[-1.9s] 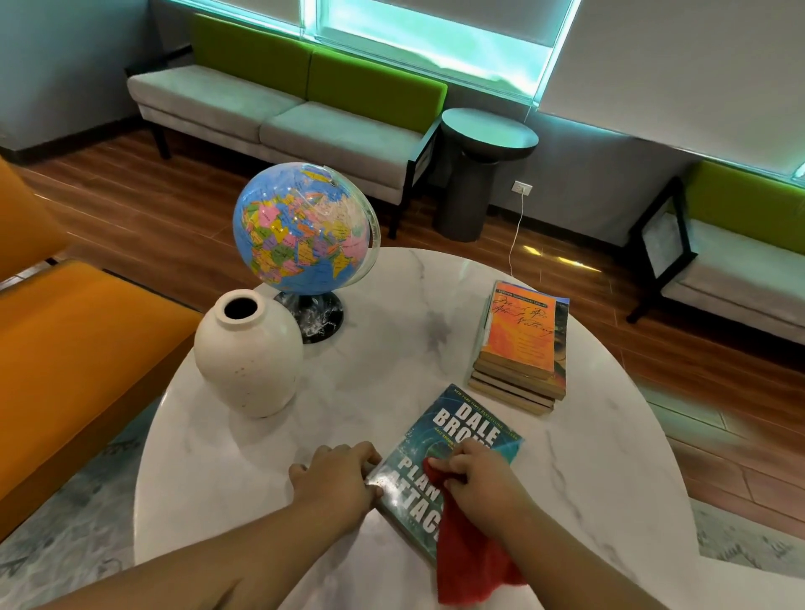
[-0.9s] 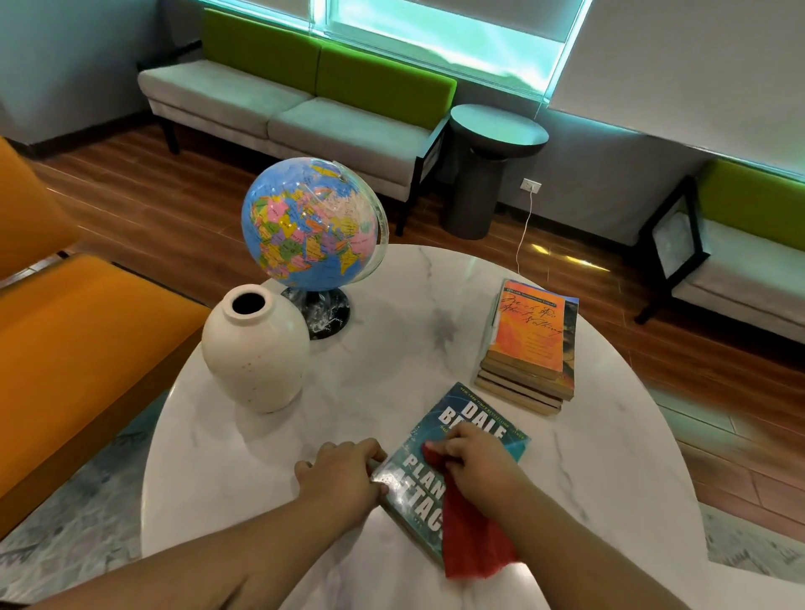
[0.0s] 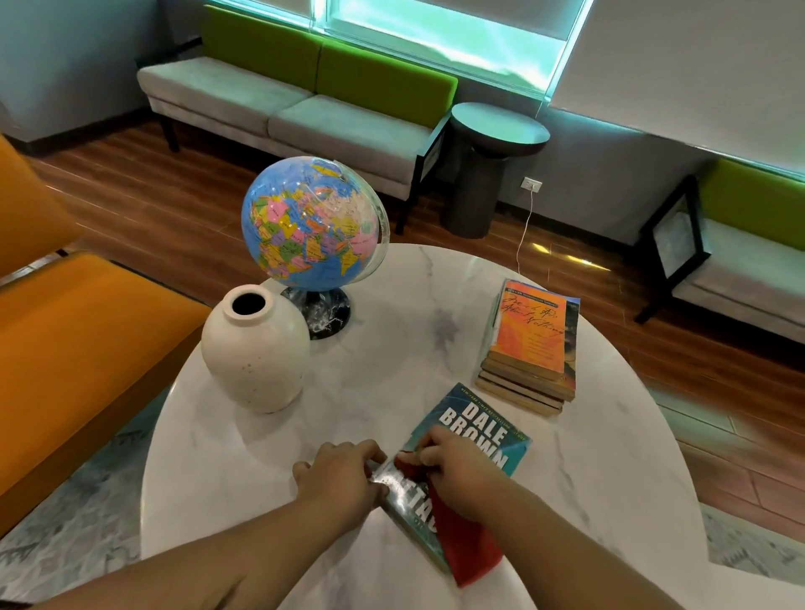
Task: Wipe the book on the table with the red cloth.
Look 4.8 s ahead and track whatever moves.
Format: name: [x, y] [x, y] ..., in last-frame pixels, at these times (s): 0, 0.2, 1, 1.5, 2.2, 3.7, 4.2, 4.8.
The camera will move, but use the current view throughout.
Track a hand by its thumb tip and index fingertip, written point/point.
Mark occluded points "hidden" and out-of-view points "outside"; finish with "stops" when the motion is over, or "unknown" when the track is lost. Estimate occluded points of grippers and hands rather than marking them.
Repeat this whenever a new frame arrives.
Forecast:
red cloth: [464, 543] [459, 545] [461, 568] [459, 544] [523, 535] [501, 527] [497, 491] [492, 503]
left hand: [387, 476]/[383, 450] [388, 474]/[380, 459] [374, 464]/[376, 465] [373, 465]/[375, 465] [401, 471]/[402, 428] [407, 480]/[403, 423] stops
right hand: [415, 462]/[404, 455] [412, 455]/[394, 437] [395, 479]/[386, 468] [428, 456]/[407, 439] [441, 543]/[419, 516] [457, 444]/[443, 401] [447, 415]/[433, 403] [491, 426]/[488, 392]

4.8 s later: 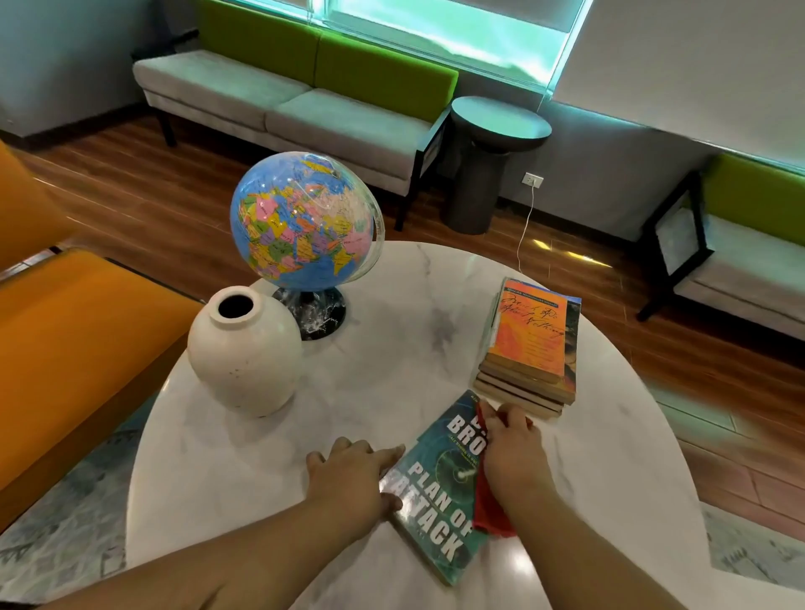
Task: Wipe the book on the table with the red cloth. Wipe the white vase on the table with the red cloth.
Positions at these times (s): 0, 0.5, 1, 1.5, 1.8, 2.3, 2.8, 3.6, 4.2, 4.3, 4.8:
teal Dale Brown paperback book: [457, 482] [458, 483] [459, 484] [463, 486] [469, 492] [508, 450] [534, 360] [548, 316] stops
red cloth: [489, 509] [495, 578] [526, 553] outside outside [537, 608] [555, 519] [563, 461] [510, 511] [501, 514] [495, 543]
white ceramic vase: [245, 352] [245, 352] [245, 352] [245, 352] [245, 352] [245, 352] [245, 352] [245, 352] [245, 352] [245, 352] [263, 372]
left hand: [403, 487]/[400, 430] [403, 487]/[399, 440] [404, 491]/[397, 450] [418, 513]/[386, 462] [426, 530]/[404, 481] [443, 455]/[442, 439] [486, 384]/[485, 383] [480, 368]/[508, 346] [359, 311]/[373, 299] [297, 295]/[301, 289] [268, 314]/[255, 314]
right hand: [490, 430]/[486, 395] [478, 474]/[467, 448] [448, 560]/[430, 529] [522, 561]/[483, 513] [523, 532]/[504, 509] [501, 521]/[504, 523] [564, 427]/[571, 405] [572, 381]/[578, 365] [510, 423]/[516, 423] [498, 428]/[502, 427] [492, 452]/[492, 452]

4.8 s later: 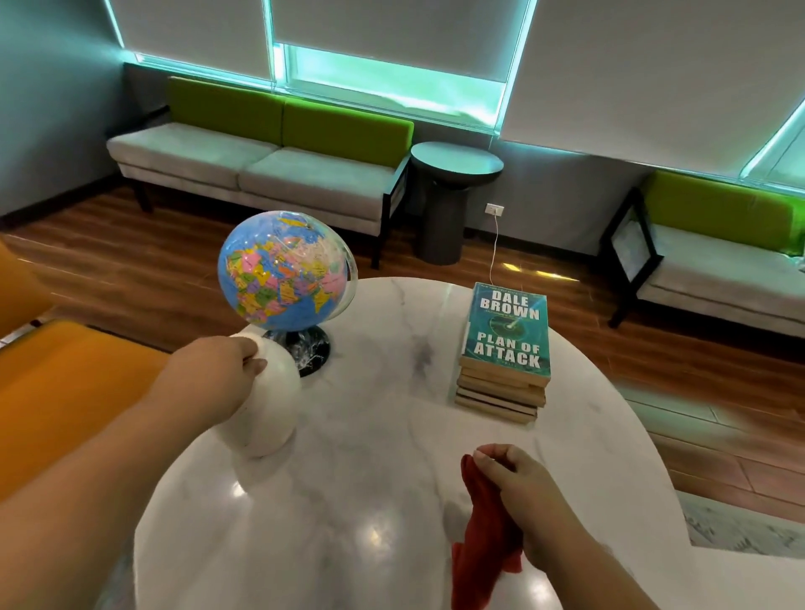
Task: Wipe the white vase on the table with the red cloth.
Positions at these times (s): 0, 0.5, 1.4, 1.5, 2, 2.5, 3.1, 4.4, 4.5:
red cloth: [484, 537] [485, 530] [449, 548] [460, 545] [479, 548] [474, 534] [441, 540] [457, 578] [473, 566]
white ceramic vase: [259, 405] [397, 455] [389, 468] [396, 468] [400, 467] [410, 466] [415, 465] stops
left hand: [259, 353]/[247, 355] [340, 413]/[347, 404] [331, 440]/[338, 437] [333, 441]/[344, 444] [338, 437]/[351, 444] [358, 432]/[359, 414] [387, 431]/[388, 408] [395, 431]/[413, 424] [388, 440]/[415, 436]
right hand: [472, 454]/[473, 454] [495, 482]/[486, 458] [459, 486]/[452, 481] [473, 484]/[467, 474] [478, 467]/[475, 456] [476, 455]/[472, 443] [452, 445]/[445, 437] [423, 465]/[404, 445] [438, 445]/[421, 425]

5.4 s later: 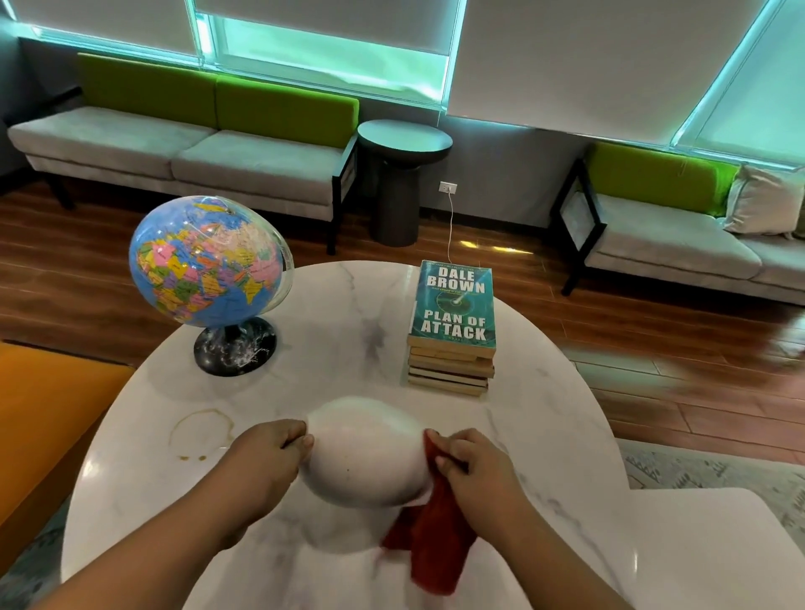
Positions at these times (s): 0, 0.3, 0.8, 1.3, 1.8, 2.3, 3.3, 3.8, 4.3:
red cloth: [436, 528] [428, 526] [422, 529] [397, 524] [399, 540] [435, 520] [442, 534] [401, 533] [410, 553]
white ceramic vase: [365, 452] [360, 450] [355, 454] [359, 451] [356, 448] [366, 444] [360, 476] [353, 483] [364, 487]
left hand: [304, 436]/[306, 456] [302, 431]/[309, 449] [297, 439]/[314, 446] [328, 426]/[337, 413] [335, 444]/[350, 459] [318, 429]/[329, 440] [279, 485]/[285, 510] [282, 497]/[300, 519] [302, 507]/[321, 530]
right hand: [436, 453]/[427, 444] [423, 460]/[418, 463] [415, 454]/[402, 448] [380, 437]/[362, 413] [356, 431]/[344, 420] [420, 439]/[400, 424] [442, 468]/[425, 443] [393, 478]/[374, 444] [410, 464]/[396, 438]

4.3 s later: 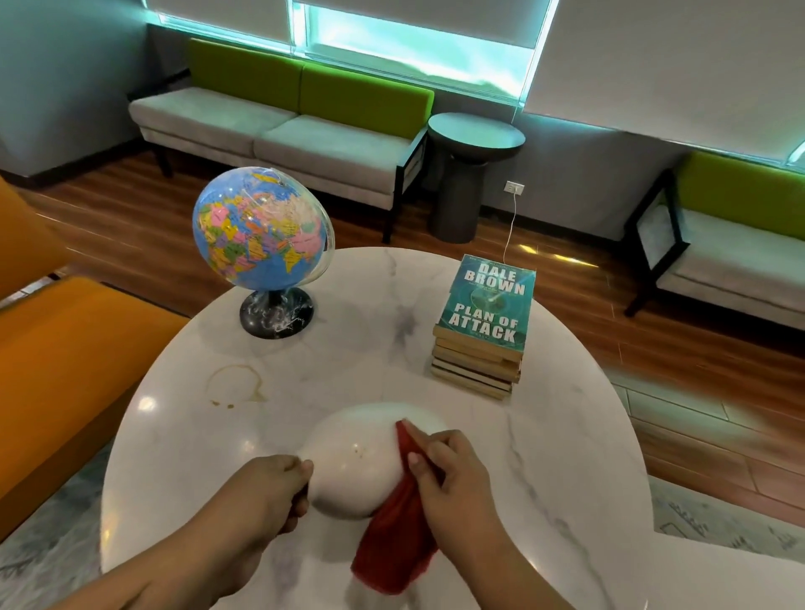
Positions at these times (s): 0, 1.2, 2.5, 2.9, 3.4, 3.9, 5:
red cloth: [395, 533] [495, 483] [392, 563] [411, 503] [410, 513] [430, 500] [481, 511]
white ceramic vase: [362, 460] [383, 436] [392, 439] [372, 454] [368, 454] [374, 454] [387, 455]
left hand: [302, 465]/[315, 490] [356, 407]/[379, 442] [336, 422]/[349, 458] [321, 441]/[317, 465] [322, 467]/[314, 484] [335, 462]/[336, 480] [326, 421]/[341, 436]
right hand: [412, 449]/[401, 420] [377, 440]/[359, 398] [361, 462]/[341, 437] [405, 438]/[394, 415] [403, 439]/[392, 418] [416, 417]/[406, 409] [478, 442]/[470, 439]

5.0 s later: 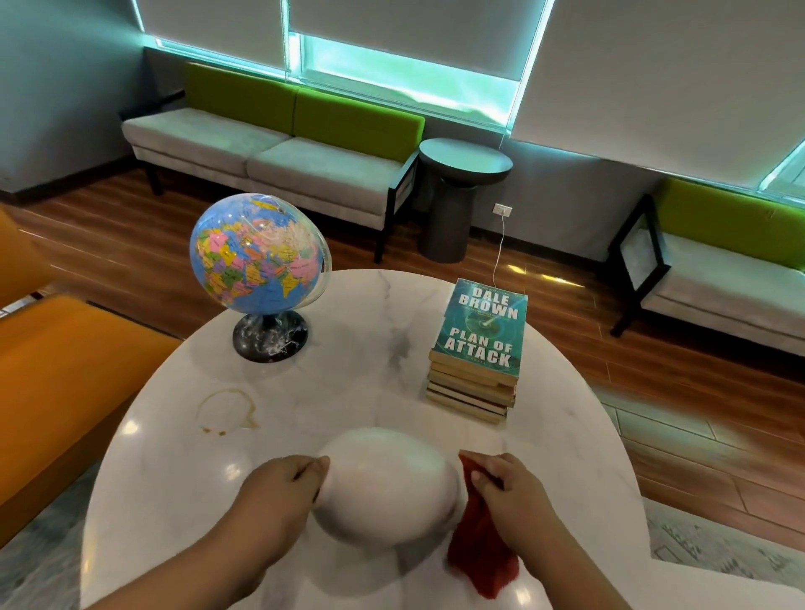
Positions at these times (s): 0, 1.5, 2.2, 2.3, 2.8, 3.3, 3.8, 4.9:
red cloth: [479, 541] [422, 551] [440, 547] [438, 552] [427, 549] [405, 571] [432, 554] [414, 547]
left hand: [322, 450]/[337, 466] [324, 474]/[319, 500] [358, 440]/[360, 480] [360, 440]/[355, 481] [357, 433]/[358, 477] [354, 441]/[360, 484] [345, 468]/[337, 496] [315, 476]/[313, 496]
right hand: [475, 469]/[466, 465] [422, 471]/[415, 435] [433, 431]/[419, 412] [418, 444]/[402, 420] [392, 453]/[378, 432] [376, 455]/[360, 434] [419, 462]/[404, 441] [413, 480]/[402, 448]

